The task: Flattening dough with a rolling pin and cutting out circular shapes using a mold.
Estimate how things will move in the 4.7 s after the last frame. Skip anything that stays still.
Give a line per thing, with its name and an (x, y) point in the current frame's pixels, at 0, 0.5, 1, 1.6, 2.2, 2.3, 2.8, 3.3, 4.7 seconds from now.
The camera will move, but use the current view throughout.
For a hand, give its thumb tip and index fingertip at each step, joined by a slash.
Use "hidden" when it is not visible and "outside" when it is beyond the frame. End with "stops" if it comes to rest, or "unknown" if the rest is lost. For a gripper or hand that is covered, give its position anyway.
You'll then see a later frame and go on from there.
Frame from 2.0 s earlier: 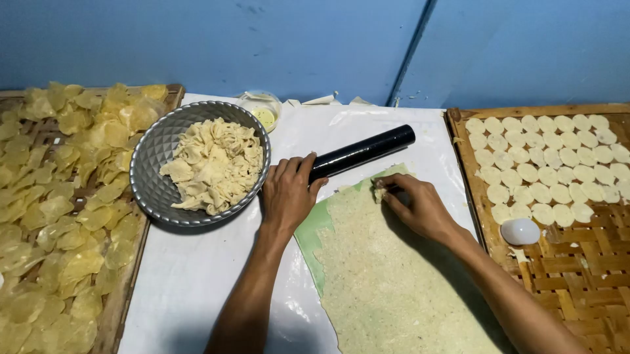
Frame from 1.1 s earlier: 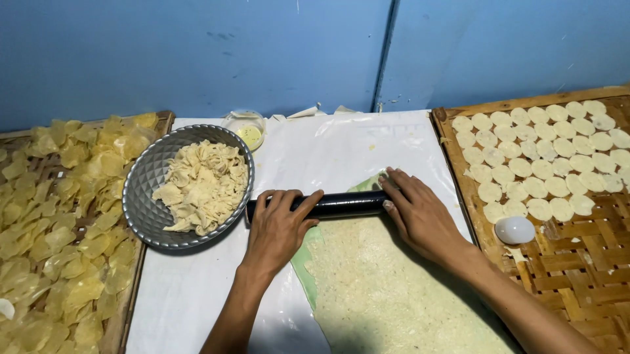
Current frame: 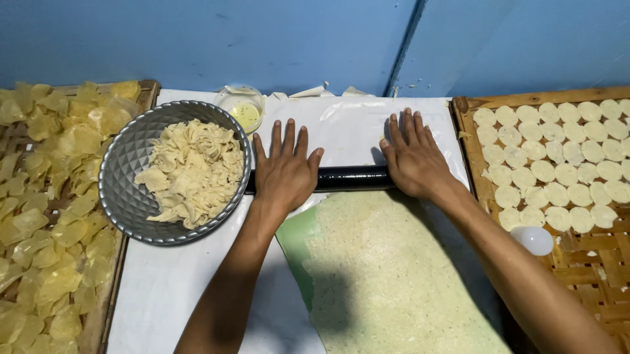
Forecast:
black rolling pin: (335, 179) (333, 170) (310, 169) (307, 173) (316, 225) (317, 225) (307, 207) (305, 190) (294, 182)
left hand: (324, 151)/(305, 132) (332, 176)/(320, 152) (307, 160)/(289, 166) (321, 188)/(292, 173) (322, 241)/(310, 210) (323, 241)/(309, 209) (309, 185)/(285, 170) (304, 196)/(282, 184) (300, 184)/(276, 188)
right hand: (379, 142)/(392, 120) (413, 101)/(401, 96) (373, 165)/(375, 152) (355, 201)/(353, 194) (379, 219)/(373, 191) (373, 221)/(366, 191) (344, 175)/(347, 150) (355, 149)/(363, 136) (330, 238)/(325, 227)

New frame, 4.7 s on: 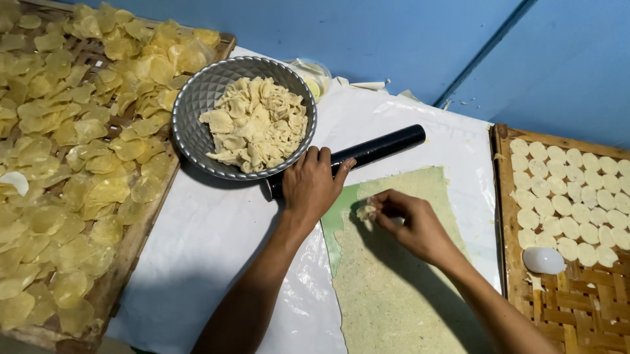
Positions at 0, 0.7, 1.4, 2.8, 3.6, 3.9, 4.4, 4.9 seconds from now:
black rolling pin: (346, 160) (370, 153) (334, 198) (339, 196) (339, 200) (346, 193) (354, 224) (347, 215)
dough sheet on green mat: (406, 267) (406, 267) (406, 267) (418, 271) (414, 278) stops
left hand: (352, 163)/(327, 162) (371, 175)/(340, 153) (334, 243)/(311, 231) (342, 237)/(320, 228) (346, 233)/(325, 218) (348, 233)/(323, 214) (348, 240)/(354, 208) (359, 216)/(341, 181)
right hand: (372, 217)/(368, 207) (363, 241)/(354, 212) (465, 190)/(446, 172) (455, 165)/(449, 160) (372, 232)/(366, 226) (375, 235)/(370, 227) (410, 229)/(413, 212) (374, 199)/(381, 170)

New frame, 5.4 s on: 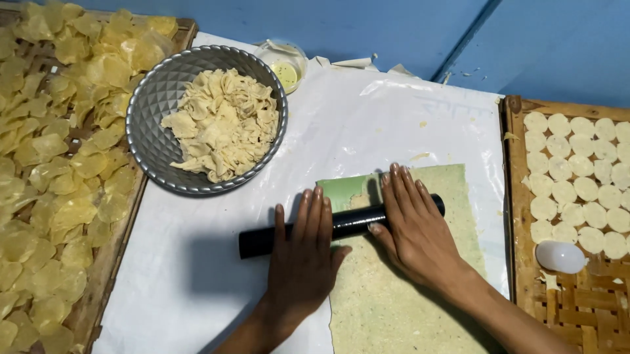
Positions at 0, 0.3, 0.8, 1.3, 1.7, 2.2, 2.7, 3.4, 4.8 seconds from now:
black rolling pin: (342, 224) (338, 206) (330, 193) (332, 169) (326, 163) (319, 168) (326, 163) (318, 163) (321, 168)
small dough scrap: hidden hidden hidden hidden hidden hidden hidden (231, 135) (302, 130)
left hand: (351, 244)/(329, 200) (355, 207)/(324, 165) (343, 175)/(312, 142) (330, 184)/(317, 151) (330, 177)/(304, 151) (314, 170)/(296, 157) (298, 186)/(293, 165) (295, 177)/(292, 167) (299, 195)/(295, 168)
right hand: (370, 227)/(383, 175) (362, 183)/(377, 143) (354, 145)/(368, 118) (367, 85)/(374, 65) (400, 148)/(404, 138) (321, 154)/(314, 145) (244, 153)/(242, 142) (235, 142)/(235, 132) (297, 132)/(299, 117)

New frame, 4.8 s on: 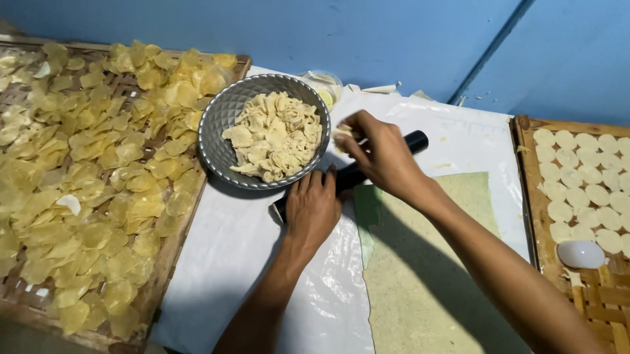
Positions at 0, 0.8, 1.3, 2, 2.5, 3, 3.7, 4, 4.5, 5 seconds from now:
black rolling pin: (351, 175) (350, 169) (352, 170) (373, 250) (363, 275) (365, 264) (366, 260) (361, 261) (363, 226) (362, 224)
small dough scrap: (343, 138) (365, 258) (365, 263) (376, 274) hidden hidden hidden hidden hidden hidden
left hand: (331, 199)/(329, 175) (350, 187)/(331, 165) (350, 186)/(331, 166) (358, 272)/(342, 238) (351, 288)/(350, 256) (359, 271)/(340, 230) (362, 265)/(336, 222) (357, 288)/(349, 253) (367, 216)/(348, 185) (371, 209)/(347, 179)
right hand: (339, 139)/(340, 127) (366, 276)/(367, 263) (383, 287)/(364, 265) (395, 323)/(384, 288) (389, 290)/(391, 245) (384, 276)/(396, 225) (386, 260)/(396, 213) (379, 261)/(394, 212) (379, 229)/(388, 190) (441, 216)/(410, 186)

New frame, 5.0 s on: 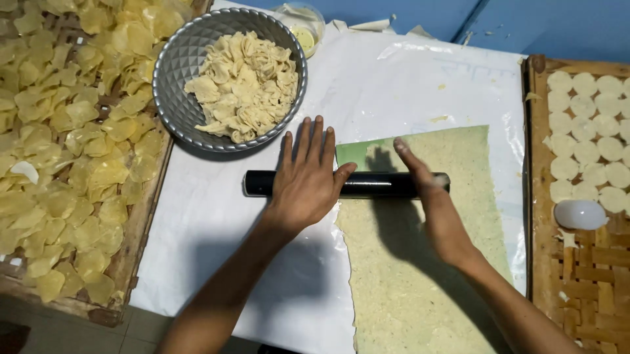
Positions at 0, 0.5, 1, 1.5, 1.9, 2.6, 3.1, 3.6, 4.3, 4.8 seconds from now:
black rolling pin: (346, 184) (351, 215) (351, 215) (351, 215) (340, 216) (301, 198) (353, 235) (372, 216) (375, 187) (371, 180)
left hand: (356, 167)/(331, 132) (406, 231)/(417, 206) (396, 194)/(397, 189) (376, 196)/(383, 190) (345, 235)/(337, 199) (291, 226)/(273, 197) (342, 251)/(333, 224) (364, 220)/(342, 180) (361, 163)/(334, 127) (357, 149)/(327, 108)
right hand: (432, 179)/(401, 140) (451, 143)/(370, 142) (437, 155)/(371, 155) (386, 181)/(384, 170) (389, 196)/(385, 182) (354, 216)/(351, 204) (390, 288)/(383, 267) (372, 228)/(382, 179) (368, 173)/(381, 127) (366, 156)/(372, 116)

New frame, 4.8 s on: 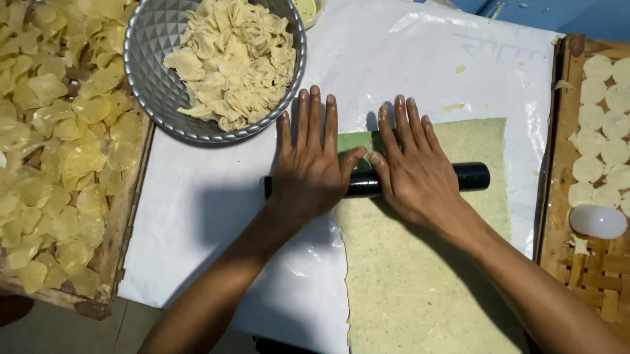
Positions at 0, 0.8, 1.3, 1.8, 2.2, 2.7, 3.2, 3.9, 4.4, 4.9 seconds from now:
black rolling pin: (377, 183) (361, 166) (370, 171) (368, 177) (364, 150) (328, 110) (333, 113) (377, 201) (376, 169) (374, 157)
small dough lump: hidden hidden hidden outside (349, 38) (358, 180) (349, 180) hidden hidden hidden
left hand: (363, 147)/(332, 98) (341, 168)/(323, 138) (347, 167)/(331, 146) (356, 182)/(334, 143) (342, 175)/(320, 141) (322, 147)/(287, 125) (323, 150)/(290, 126) (352, 215)/(346, 183) (358, 157)/(336, 112) (352, 132)/(325, 89)
right hand: (373, 155)/(382, 108) (319, 94)/(341, 36) (297, 7)/(305, 12) outside (364, 31)/(352, 24) (359, 177)/(360, 174) (358, 205)/(348, 193) (389, 223)/(392, 184) (374, 168)/(388, 115) (370, 146)/(385, 91)

